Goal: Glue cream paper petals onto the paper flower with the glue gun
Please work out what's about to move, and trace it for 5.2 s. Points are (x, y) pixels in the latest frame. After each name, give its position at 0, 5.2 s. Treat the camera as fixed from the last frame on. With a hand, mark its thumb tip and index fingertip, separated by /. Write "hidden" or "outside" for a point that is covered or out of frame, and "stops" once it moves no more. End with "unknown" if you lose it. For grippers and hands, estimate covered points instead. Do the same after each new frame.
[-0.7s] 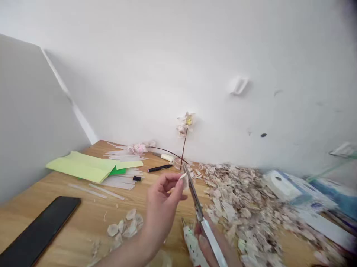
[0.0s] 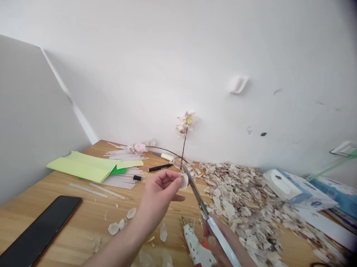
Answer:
cream paper petal: (184, 181) (174, 176)
left hand: (185, 176)/(182, 180) (174, 173)/(172, 181)

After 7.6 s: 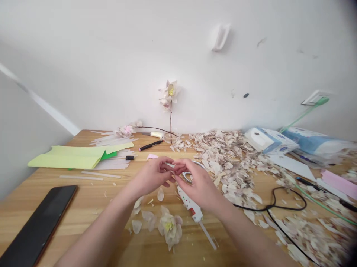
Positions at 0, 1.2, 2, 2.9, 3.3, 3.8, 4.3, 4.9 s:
cream paper petal: (171, 165) (183, 169) (170, 159) (171, 160) stops
white hot glue gun: (190, 205) (190, 205) (194, 198) (215, 176) stops
left hand: (174, 174)/(179, 166) (189, 171)/(188, 170) (175, 155)/(173, 157) (174, 162)/(176, 161) stops
right hand: (177, 175)/(172, 164) (188, 172)/(193, 168) (211, 202)/(199, 191) (206, 183)/(214, 194) (205, 182)/(212, 193) (208, 180)/(210, 188) (208, 180)/(212, 190) (207, 181)/(215, 194)

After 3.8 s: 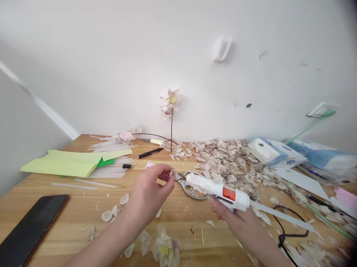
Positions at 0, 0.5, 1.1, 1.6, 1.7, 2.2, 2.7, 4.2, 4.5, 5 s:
cream paper petal: (173, 173) (173, 173) (173, 173) (173, 172) (173, 172) (172, 172) (138, 146) (162, 160) (123, 141) (96, 135)
white hot glue gun: (219, 191) (220, 192) (218, 193) (218, 193) (218, 193) (222, 188) (226, 191) (228, 192) (221, 186) (200, 203)
left hand: (173, 176)/(176, 174) (172, 177)/(175, 175) (172, 176)/(175, 173) (172, 175)/(175, 173) (172, 175)/(175, 172) (172, 174)/(173, 171) (141, 146)/(138, 145) (161, 162)/(160, 160) (123, 140)/(120, 140) (96, 136)/(92, 139)
right hand: (210, 198)/(212, 208) (211, 197)/(215, 210) (209, 200)/(218, 215) (208, 200)/(215, 216) (207, 200)/(214, 215) (210, 192)/(219, 209) (218, 193)/(218, 213) (214, 192)/(207, 203) (214, 185)/(205, 201) (198, 207)/(197, 203)

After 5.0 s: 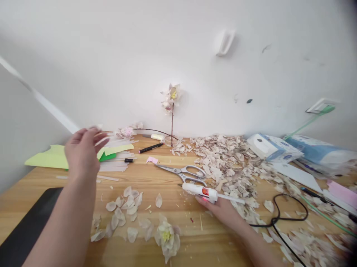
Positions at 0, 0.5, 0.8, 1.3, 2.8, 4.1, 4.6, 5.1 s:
cream paper petal: (99, 128) (138, 139) (137, 136) (143, 139) (164, 156) (168, 164) stops
cream paper flower head with yellow center: (167, 237) (167, 237) (167, 237) (183, 212) (199, 190) (198, 189) stops
left hand: (99, 130)/(95, 132) (140, 137)/(137, 138) (138, 137)/(136, 136) (145, 139)/(142, 139) (167, 152)/(165, 154) (171, 162)/(170, 163) stops
right hand: (198, 197)/(196, 194) (218, 219)/(223, 211) (181, 237)/(172, 208) (181, 217)/(188, 192) (196, 189)/(206, 173) (198, 190)/(201, 181) (197, 193)/(201, 181) (195, 191)/(199, 180)

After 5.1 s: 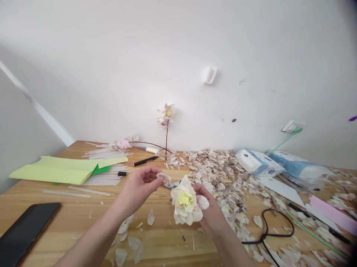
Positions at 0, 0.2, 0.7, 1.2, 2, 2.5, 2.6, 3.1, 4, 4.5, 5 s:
cream paper petal: (164, 177) (164, 177) (166, 181) (174, 198) (174, 221) (176, 226) (176, 226) (179, 215) (185, 198) (184, 196) (181, 199)
cream paper flower head with yellow center: (187, 202) (187, 201) (186, 203) (183, 236) (183, 251) (182, 249) (181, 249) (182, 248) (184, 219) (181, 216) (178, 218)
left hand: (167, 177)/(165, 176) (168, 177)/(164, 177) (169, 179)/(168, 181) (171, 193)/(176, 194) (165, 218)/(174, 223) (170, 223)/(173, 228) (169, 223)/(175, 229) (169, 227)/(180, 229) (171, 181)/(182, 190) (178, 194)/(177, 182) (176, 193)/(175, 184)
right hand: (187, 205)/(191, 194) (187, 204)/(191, 195) (186, 203)/(189, 195) (184, 222)/(183, 216) (182, 234)/(182, 225) (184, 233)/(183, 224) (184, 233)/(182, 224) (184, 231)/(182, 222) (182, 215)/(180, 206) (183, 213)/(179, 204) (181, 216)/(178, 207)

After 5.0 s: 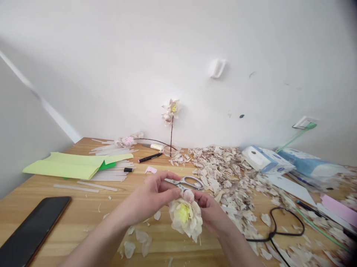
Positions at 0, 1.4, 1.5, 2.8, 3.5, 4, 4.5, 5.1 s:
cream paper petal: (189, 196) (189, 191) (190, 190) (182, 188) (176, 186) (170, 195) (172, 192) hidden
cream paper flower head with yellow center: (186, 214) (186, 208) (187, 206) (184, 206) (178, 201) (172, 213) (172, 210) (175, 194)
left hand: (184, 189)/(182, 181) (178, 174)/(178, 172) (177, 172)/(177, 171) (172, 168)/(176, 169) (172, 169)/(180, 178) (175, 173)/(183, 186) (172, 169)/(183, 174) (168, 173)/(166, 174)
right hand: (188, 213)/(185, 203) (191, 209)/(185, 199) (192, 209)/(185, 197) (186, 207)/(181, 199) (183, 206)/(180, 200) (178, 215)/(174, 205) (178, 213)/(175, 204) (196, 204)/(183, 201)

